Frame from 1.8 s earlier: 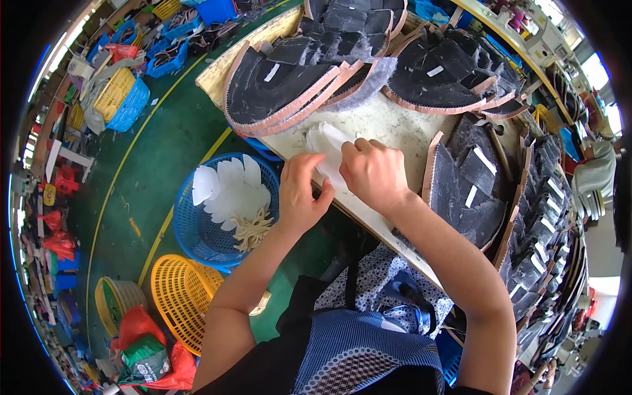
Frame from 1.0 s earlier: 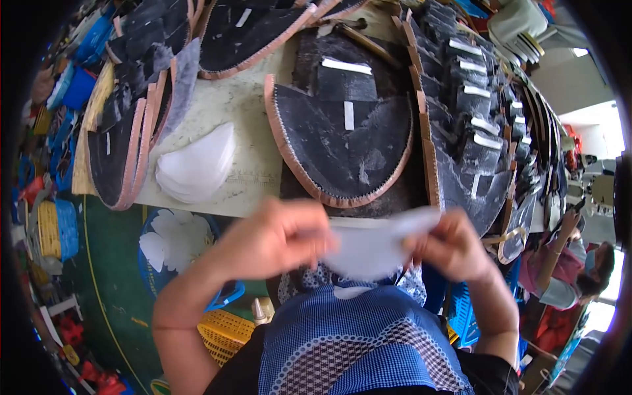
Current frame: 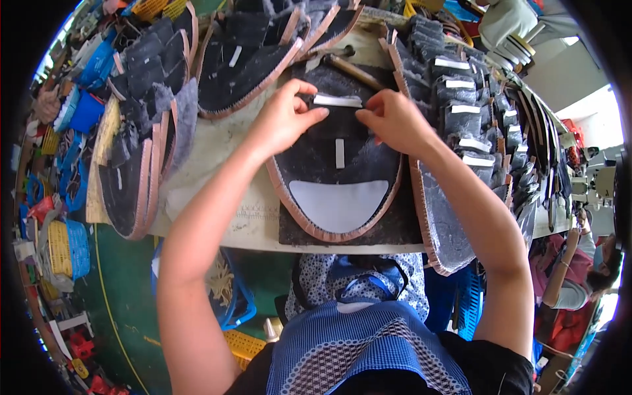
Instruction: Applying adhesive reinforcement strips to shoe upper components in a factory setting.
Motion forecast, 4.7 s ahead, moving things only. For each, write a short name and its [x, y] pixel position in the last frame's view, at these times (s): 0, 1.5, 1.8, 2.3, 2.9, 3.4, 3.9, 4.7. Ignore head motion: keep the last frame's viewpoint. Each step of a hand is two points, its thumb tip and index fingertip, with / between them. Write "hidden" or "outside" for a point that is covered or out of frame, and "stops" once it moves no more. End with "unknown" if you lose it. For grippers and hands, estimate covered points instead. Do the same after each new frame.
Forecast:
white crescent reinforcement piece: hidden hidden hidden hidden hidden [227, 204] [231, 148] [425, 303]
black shoe upper with grey fur lining: [339, 166] [336, 199] [329, 203] [342, 139] [339, 58] stops
left hand: [318, 114]/[310, 94] [298, 158]/[309, 147] [308, 155]/[307, 137] [322, 81]/[324, 72] [235, 227]/[213, 176] [239, 238]/[227, 220] [247, 232]/[238, 211] [415, 305]/[409, 300]
right hand: [361, 112]/[371, 114] [380, 150]/[374, 144] [380, 208]/[359, 161] [335, 243]/[310, 215] [301, 200]/[296, 185] [253, 199]/[254, 189] [260, 133]/[252, 122] [451, 297]/[444, 294]

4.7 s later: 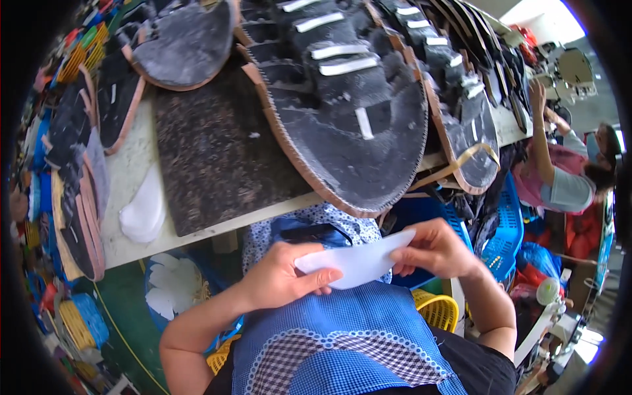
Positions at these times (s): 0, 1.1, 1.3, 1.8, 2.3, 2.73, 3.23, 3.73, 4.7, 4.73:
white crescent reinforcement piece: [355, 263] [369, 185] [375, 187] [318, 306] [247, 230] [251, 233] hidden hidden hidden hidden
black shoe upper with grey fur lining: [355, 133] [360, 141] [366, 143] [302, 226] [236, 161] [225, 173] [234, 201] [227, 205] [187, 38] [195, 35]
left hand: [339, 269]/[337, 263] [326, 93]/[310, 68] [334, 88]/[313, 63] [251, 159]/[251, 108] [174, 158]/[185, 135] [194, 157]/[191, 126] [186, 163]/[195, 150] [186, 152]/[190, 149] [82, 121]/[80, 108] [91, 127]/[88, 112]
right hand: [394, 247]/[387, 244] [386, 89]/[390, 92] [393, 84]/[392, 88] [343, 148]/[315, 114] [212, 118]/[190, 107] [223, 111]/[205, 93] [248, 154]/[229, 140] [276, 179]/[271, 196] [216, 68]/[232, 62] [217, 51]/[237, 45]

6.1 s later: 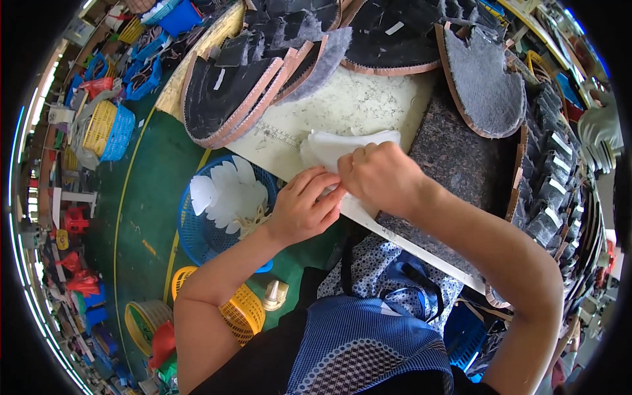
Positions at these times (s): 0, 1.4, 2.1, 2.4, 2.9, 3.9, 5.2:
white crescent reinforcement piece: [346, 148] [474, 316] [497, 275] [504, 279] [502, 289] [440, 260] hidden
black shoe upper with grey fur lining: [533, 227] [533, 227] [533, 227] [533, 227] [520, 261] [440, 209] [453, 228]
left hand: [334, 200]/[344, 185] [471, 323]/[471, 309] [488, 275]/[483, 265] [487, 269]/[498, 267] [539, 225]/[542, 199] [434, 179]/[444, 164] [469, 187]/[470, 171]
right hand: [361, 175]/[367, 171] [470, 330]/[476, 312] [495, 290]/[508, 276] [502, 299]/[517, 293] [553, 243]/[549, 239] [473, 179]/[475, 170] [477, 264]/[497, 238]

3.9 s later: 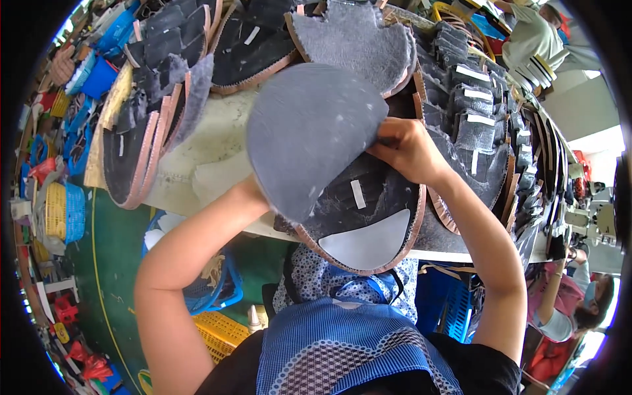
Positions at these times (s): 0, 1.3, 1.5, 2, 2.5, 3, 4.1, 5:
white crescent reinforcement piece: hidden hidden hidden [241, 178] [244, 174] [241, 172] [329, 93] [458, 206]
black shoe upper with grey fur lining: [351, 193] [362, 208] [350, 78] [362, 34] stops
left hand: [328, 166]/[335, 147] [347, 164]/[348, 145] outside [229, 209]/[212, 167] [233, 210]/[234, 200] [232, 209]/[234, 200] [261, 204]/[238, 150] [447, 200]/[435, 195]
right hand: [375, 150]/[374, 140] [408, 236]/[424, 201] [416, 100]/[406, 94] [295, 148]/[291, 135] [280, 176]/[275, 172] [286, 173]/[271, 167] [382, 88]/[371, 99] [476, 210]/[478, 220]

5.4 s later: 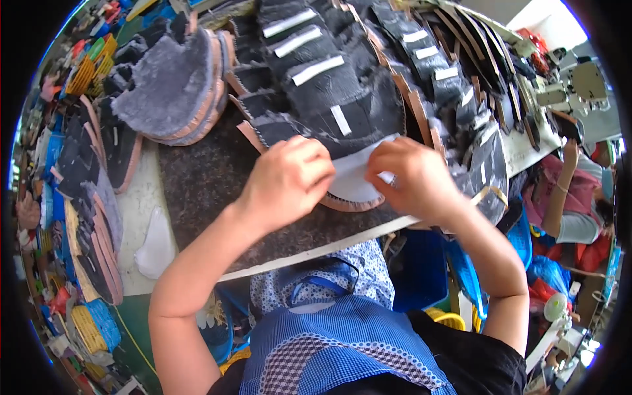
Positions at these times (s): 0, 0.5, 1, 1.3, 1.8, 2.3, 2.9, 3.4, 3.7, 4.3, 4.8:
white crescent reinforcement piece: [354, 173] [335, 233] [272, 278] [281, 265] hidden hidden hidden hidden hidden hidden hidden
white crescent reinforcement piece: hidden hidden hidden hidden hidden hidden [151, 255] [151, 258] [84, 207] [326, 156] [327, 151]
black shoe upper with grey fur lining: [331, 120] [328, 182] [245, 224] [251, 217] [257, 240] [260, 238] [152, 94] stops
left hand: [321, 166]/[325, 153] [294, 118]/[270, 99] [202, 192]/[188, 158] [215, 209]/[202, 184] [200, 206]/[210, 198] [215, 215]/[212, 188] [136, 256]/[125, 245] [172, 282]/[165, 273] [170, 291]/[155, 264] [299, 173]/[293, 171] [302, 157]/[292, 146]
right hand: [374, 166]/[378, 158] [354, 108]/[350, 114] [227, 163]/[223, 165] [237, 176]/[239, 162] [285, 181]/[279, 192] [312, 239]/[335, 216] [170, 96]/[148, 66] [174, 246]/[169, 244] [133, 213]/[124, 214] [368, 153]/[376, 154] [361, 140]/[378, 130]

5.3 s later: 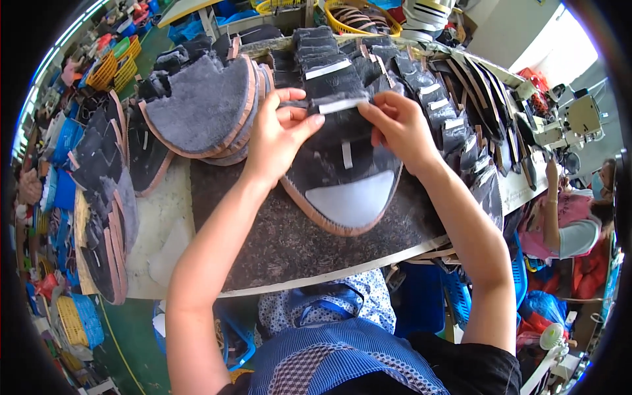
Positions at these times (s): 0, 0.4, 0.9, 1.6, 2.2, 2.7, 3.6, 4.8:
white crescent reinforcement piece: [351, 200] [308, 305] [293, 293] hidden hidden hidden hidden hidden
black shoe upper with grey fur lining: [344, 160] [312, 239] [267, 245] [267, 269] [275, 265] [272, 265] [278, 266] [187, 116]
left hand: [323, 117]/[304, 96] [281, 168]/[269, 140] [244, 218]/[222, 188] [231, 233]/[240, 223] [245, 218]/[242, 211] [243, 219]/[242, 213] [247, 218]/[245, 210] [185, 289]/[157, 258]
right hand: [361, 106]/[365, 111] [345, 152]/[333, 143] [271, 210]/[265, 192] [298, 210]/[283, 200] [340, 294]/[346, 306] [331, 301]/[334, 313] [328, 300]/[327, 297] [189, 268]/[185, 262]

